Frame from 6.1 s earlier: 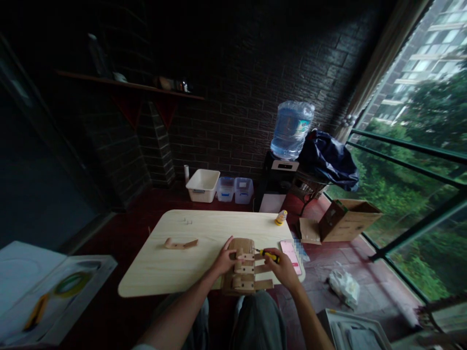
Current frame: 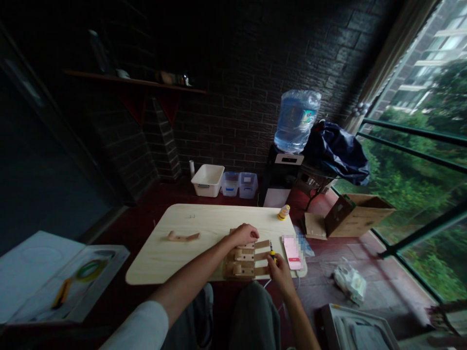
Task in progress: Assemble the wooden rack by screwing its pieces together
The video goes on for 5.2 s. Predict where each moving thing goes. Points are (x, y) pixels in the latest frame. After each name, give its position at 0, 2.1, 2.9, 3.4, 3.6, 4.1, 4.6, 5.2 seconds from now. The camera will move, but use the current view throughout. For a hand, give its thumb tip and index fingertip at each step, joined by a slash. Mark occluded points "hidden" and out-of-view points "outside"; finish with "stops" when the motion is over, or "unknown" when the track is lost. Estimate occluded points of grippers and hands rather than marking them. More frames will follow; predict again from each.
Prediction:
yellow and black screwdriver: (273, 255) hidden (283, 261) (286, 265) (282, 264) stops
left hand: (256, 241)/(259, 240) (238, 232)/(236, 235) (255, 243)/(254, 241) (257, 246)/(256, 245) stops
right hand: (269, 255)/(269, 261) (245, 241)/(246, 237) (287, 268)/(282, 264) (287, 269)/(280, 265) (285, 268)/(278, 265) stops

